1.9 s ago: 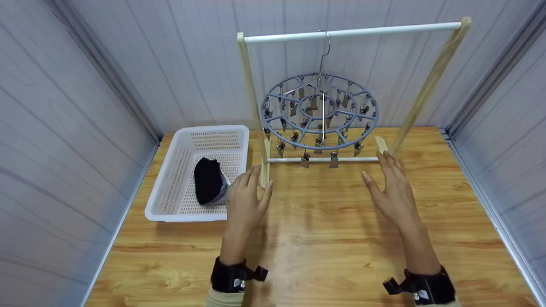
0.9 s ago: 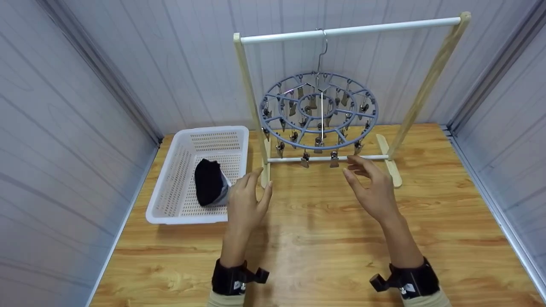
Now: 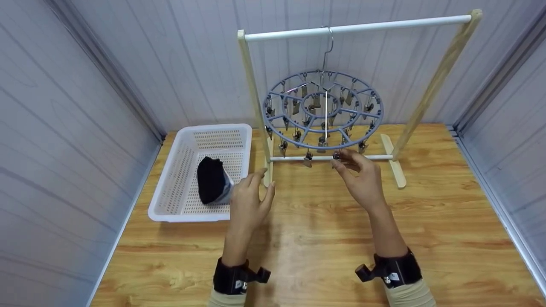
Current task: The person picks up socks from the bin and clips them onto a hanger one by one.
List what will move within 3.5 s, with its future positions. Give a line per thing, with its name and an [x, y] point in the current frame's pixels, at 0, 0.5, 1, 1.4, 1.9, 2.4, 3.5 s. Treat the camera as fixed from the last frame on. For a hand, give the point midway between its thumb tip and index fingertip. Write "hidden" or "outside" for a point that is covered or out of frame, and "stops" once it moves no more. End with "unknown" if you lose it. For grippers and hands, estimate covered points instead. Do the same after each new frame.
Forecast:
left hand: [268, 175] [267, 176] [262, 175] [257, 173] [243, 171] [222, 156] [200, 149]

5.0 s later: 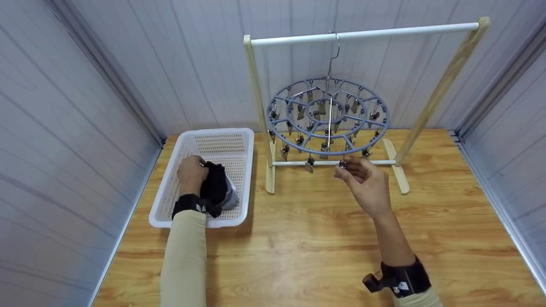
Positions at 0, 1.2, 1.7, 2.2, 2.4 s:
black sock: [214, 182] [215, 180] [217, 179] [220, 179] [228, 177]
left hand: [201, 165] [207, 159] [211, 155] [215, 152] [221, 151]

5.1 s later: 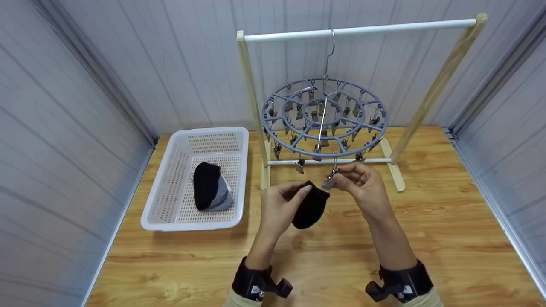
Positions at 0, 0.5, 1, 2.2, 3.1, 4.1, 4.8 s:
black sock: [311, 206] [311, 203] [313, 203] [310, 203] [292, 198] stops
left hand: [308, 183] [308, 183] [310, 183] [308, 182] [286, 175] stops
right hand: [331, 172] [329, 174] [327, 175] [318, 176] [333, 170] [324, 164] [322, 165]

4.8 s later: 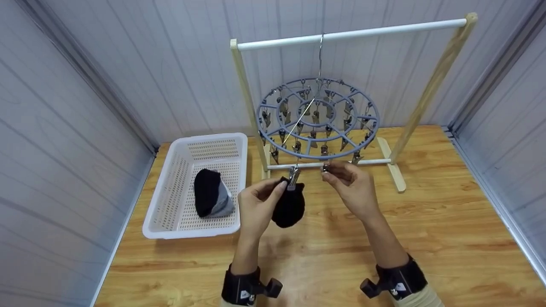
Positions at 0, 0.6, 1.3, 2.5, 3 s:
black sock: [288, 205] [291, 199] [293, 180] stops
left hand: [282, 180] [282, 180] [277, 181] [255, 168] [234, 155]

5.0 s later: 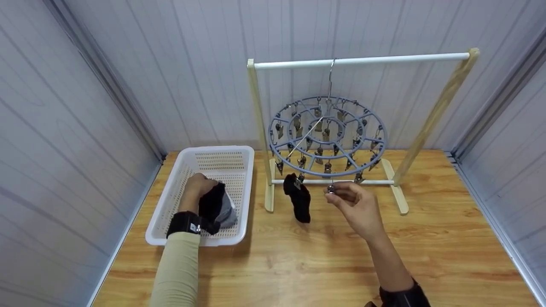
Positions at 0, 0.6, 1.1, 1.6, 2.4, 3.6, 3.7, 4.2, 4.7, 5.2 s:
black sock: [212, 202] [212, 202] [212, 202] [213, 198] [213, 198] [218, 183] [221, 184] [231, 188] [249, 200] [268, 207]
left hand: [210, 182] [204, 186] [204, 188] [203, 184] [205, 179] [211, 162] [214, 161] [225, 166] [243, 182] [260, 192]

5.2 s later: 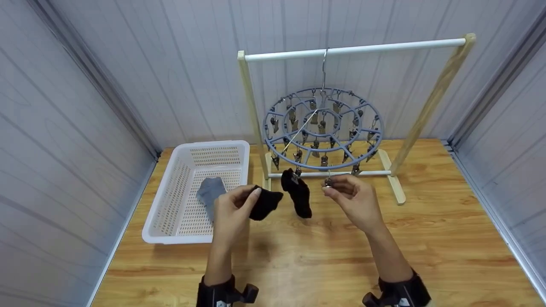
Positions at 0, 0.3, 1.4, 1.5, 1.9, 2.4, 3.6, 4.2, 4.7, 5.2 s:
black sock: [265, 203] [276, 215] [302, 219] [303, 219] [304, 218] stops
left hand: [258, 188] [268, 191] [297, 196] [297, 196] [301, 199] [304, 199] [304, 197] stops
right hand: [323, 184] [323, 185] [322, 185] [322, 185] [323, 188] [325, 188] [321, 192] [318, 191] stops

